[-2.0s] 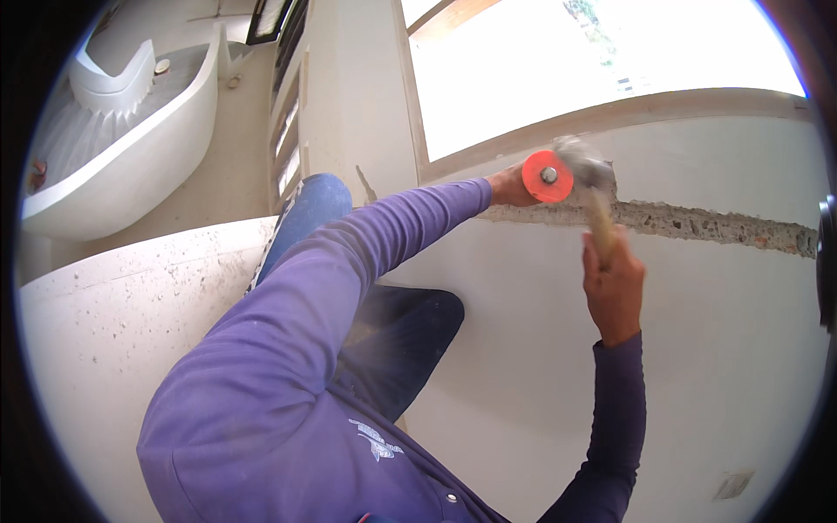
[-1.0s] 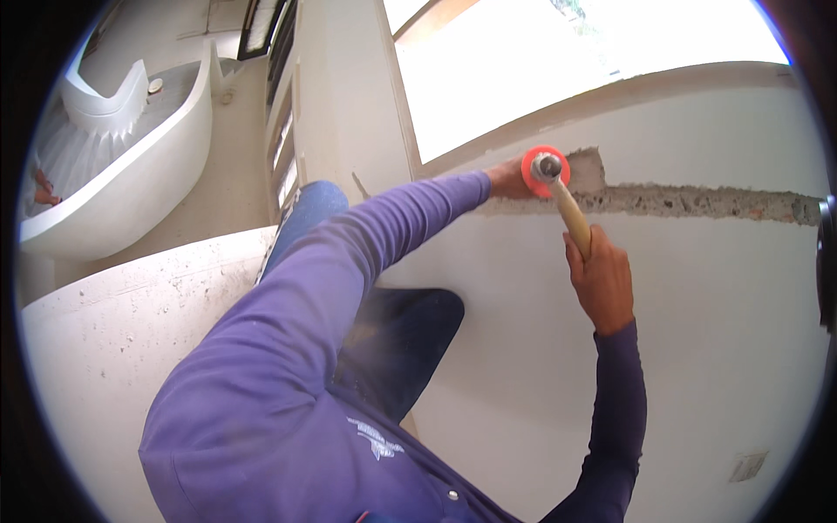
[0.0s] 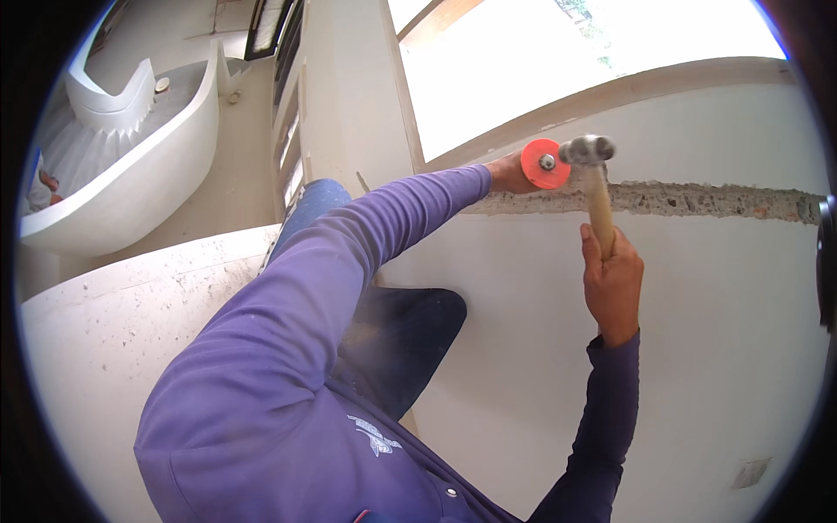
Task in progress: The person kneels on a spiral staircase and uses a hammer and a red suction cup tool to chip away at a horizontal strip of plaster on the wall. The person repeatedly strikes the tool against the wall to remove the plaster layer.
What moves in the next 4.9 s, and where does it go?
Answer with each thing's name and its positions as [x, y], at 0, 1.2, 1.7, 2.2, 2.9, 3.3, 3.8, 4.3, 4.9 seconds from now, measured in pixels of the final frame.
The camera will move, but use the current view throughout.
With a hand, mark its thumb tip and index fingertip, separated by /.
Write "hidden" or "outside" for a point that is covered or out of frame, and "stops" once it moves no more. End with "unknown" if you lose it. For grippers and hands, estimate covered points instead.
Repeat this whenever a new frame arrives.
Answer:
chisel with red hand guard: [545, 165] [562, 172] [529, 145] [463, 198] [485, 207] [481, 214] [462, 219] [411, 253] [442, 194]
ball-peen hammer with wooden handle: [599, 200] [765, 374] [744, 366] [422, 353] [417, 339] [419, 341] [423, 344] [429, 346] [430, 345]
left hand: [557, 188]/[556, 176] [565, 194]/[566, 180] [551, 166]/[541, 165] [481, 207]/[476, 205] [494, 225]/[500, 190] [484, 222]/[503, 182] [466, 230]/[485, 216] [405, 260]/[404, 252] [458, 206]/[453, 201]
right hand: [588, 227]/[598, 254] [751, 359]/[715, 312] [734, 359]/[690, 343] [409, 365]/[410, 376] [407, 354]/[405, 365] [406, 356]/[404, 370] [408, 356]/[408, 374] [413, 356]/[413, 373] [414, 354]/[415, 373]

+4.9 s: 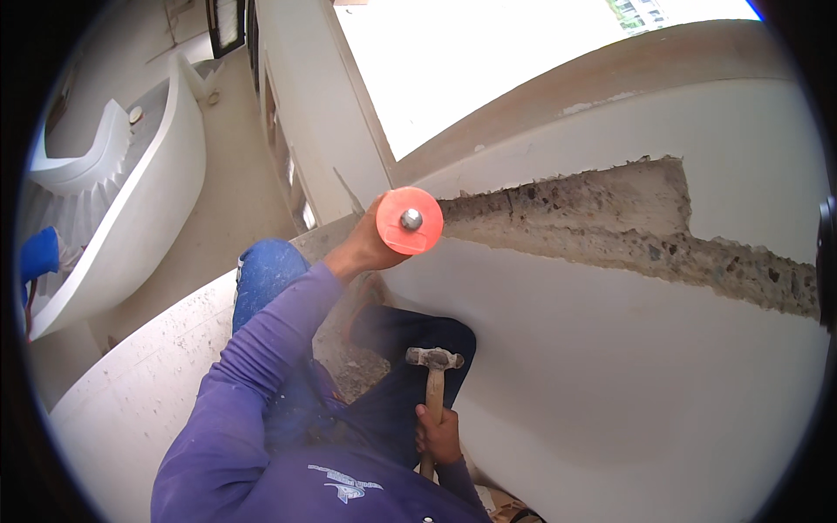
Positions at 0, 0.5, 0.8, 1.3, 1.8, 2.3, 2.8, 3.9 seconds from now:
chisel with red hand guard: [409, 221] [429, 132] [421, 135] [430, 131] [439, 125] [442, 122] [444, 127] [434, 170]
ball-peen hammer with wooden handle: [435, 391] [433, 389] [431, 387] [431, 387] [438, 388] hidden hidden [252, 267]
left hand: [435, 234]/[426, 226] [485, 105]/[486, 123] [474, 120]/[476, 125] [476, 109]/[482, 126] [485, 112]/[496, 131] [483, 110]/[494, 129] [474, 115]/[488, 131] [488, 162]/[485, 162]

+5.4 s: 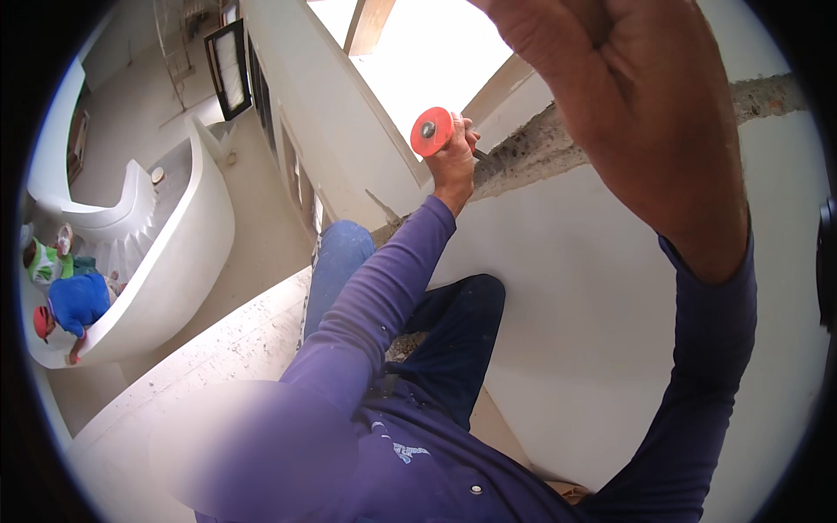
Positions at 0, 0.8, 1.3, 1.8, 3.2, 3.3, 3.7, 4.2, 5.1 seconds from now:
chisel with red hand guard: [434, 132] [445, 137] [443, 148] [448, 154] [465, 148] [455, 162] [477, 137] [491, 108] [489, 113]
ball-peen hammer with wooden handle: hidden [381, 64] [368, 74] [405, 103] [422, 185] [490, 198] [549, 301] [472, 356] [613, 250]
left hand: [458, 114]/[465, 122] [471, 126]/[474, 128] [476, 134]/[477, 130] [502, 139]/[478, 122] [485, 144]/[497, 147] [487, 144]/[493, 150] [496, 139]/[498, 132] [541, 109]/[518, 125] [515, 134]/[512, 129]
right hand: [476, 65]/[508, 47] [429, 99]/[459, 79] [417, 103]/[445, 84] [447, 122]/[474, 107] [479, 217]/[514, 200] [537, 217]/[558, 212] [526, 333]/[531, 339] [459, 374]/[463, 381] [584, 302]/[587, 296]

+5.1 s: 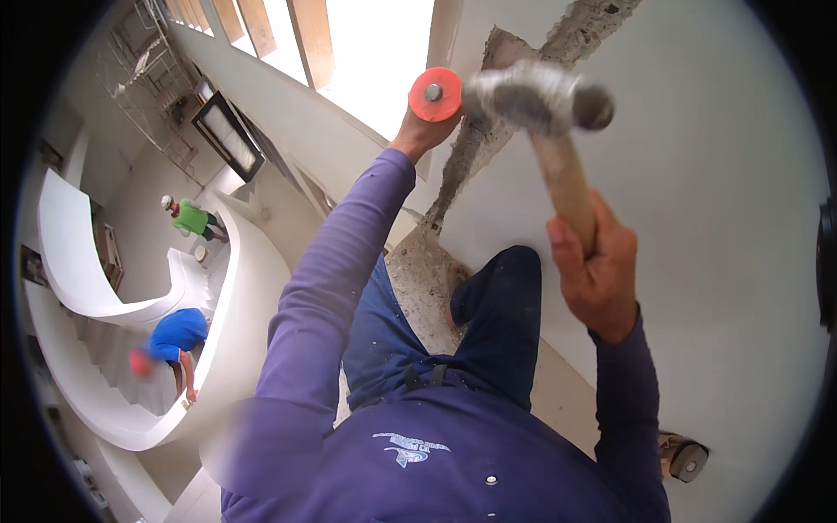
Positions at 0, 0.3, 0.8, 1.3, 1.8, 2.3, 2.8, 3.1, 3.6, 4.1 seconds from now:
chisel with red hand guard: [435, 95] [439, 101] [465, 85] [455, 84] [451, 61] [445, 84] [429, 111] [436, 132] [433, 145] [395, 233]
ball-peen hammer with wooden handle: [560, 170] [473, 112] [470, 98] [465, 59] [481, 31] [496, 71] [404, 166] [430, 248] [491, 269] [483, 438]
left hand: [467, 103]/[463, 99] [470, 109]/[466, 96] [487, 92]/[480, 80] [483, 78]/[474, 58] [482, 65]/[468, 42] [476, 71]/[463, 53] [465, 138]/[451, 111] [468, 149]/[452, 121] [463, 150]/[452, 123] [405, 257]/[399, 235]
right hand: [543, 229]/[554, 224] [509, 132]/[538, 118] [501, 116]/[527, 98] [500, 74]/[528, 64] [512, 48]/[561, 61] [541, 131]/[594, 140] [469, 321]/[584, 286] [457, 367]/[546, 335] [496, 322]/[542, 326] [470, 457]/[475, 462]

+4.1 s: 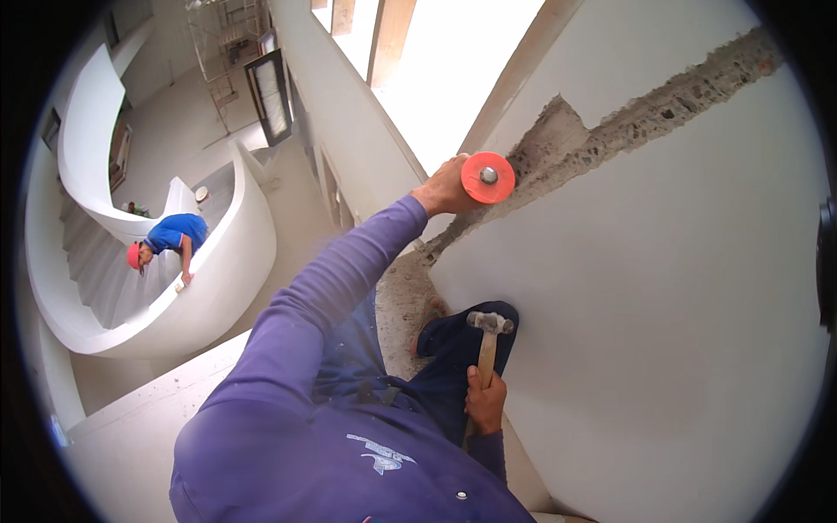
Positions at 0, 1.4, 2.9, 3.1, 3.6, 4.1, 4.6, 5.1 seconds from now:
chisel with red hand guard: [488, 178] [498, 214] [477, 240] [456, 266] [437, 329] [443, 331] [440, 337] [440, 280]
ball-peen hammer with wooden handle: [487, 356] [481, 341] [489, 336] [489, 336] [489, 336] [490, 335] [490, 335] [485, 340]
left hand: [488, 193]/[489, 180] [502, 224]/[498, 212] [482, 247]/[475, 244] [465, 274]/[457, 271] [435, 339]/[431, 332] [443, 341]/[439, 334] [441, 347]/[436, 340] [450, 285]/[446, 279]
right hand: [474, 370]/[473, 381] [477, 351]/[477, 372] [485, 346]/[480, 368] [485, 346]/[481, 367] [486, 344]/[483, 363] [487, 344]/[486, 364] [486, 345]/[487, 364] [478, 347]/[479, 366]

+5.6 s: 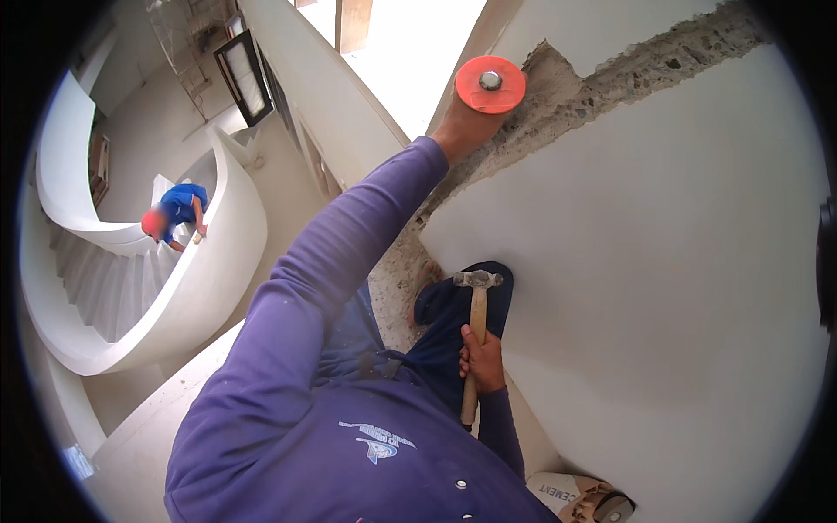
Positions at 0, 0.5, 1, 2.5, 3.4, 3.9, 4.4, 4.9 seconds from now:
chisel with red hand guard: [490, 85] [514, 103] [520, 97] [518, 106] [525, 104] [522, 120] [499, 211] [453, 236]
ball-peen hammer with wooden handle: [477, 316] [674, 285] [651, 103] [567, 144] hidden hidden hidden outside
left hand: [509, 97]/[519, 81] [528, 120]/[532, 100] [541, 111]/[540, 95] [542, 115]/[535, 99] [543, 123]/[541, 107] [542, 138]/[536, 117] [525, 240]/[524, 207] [474, 263]/[485, 235]
right hand: [465, 327]/[467, 342] [628, 316]/[604, 314] [623, 173]/[634, 210] [564, 184]/[583, 204] [775, 265]/[709, 255] unknown

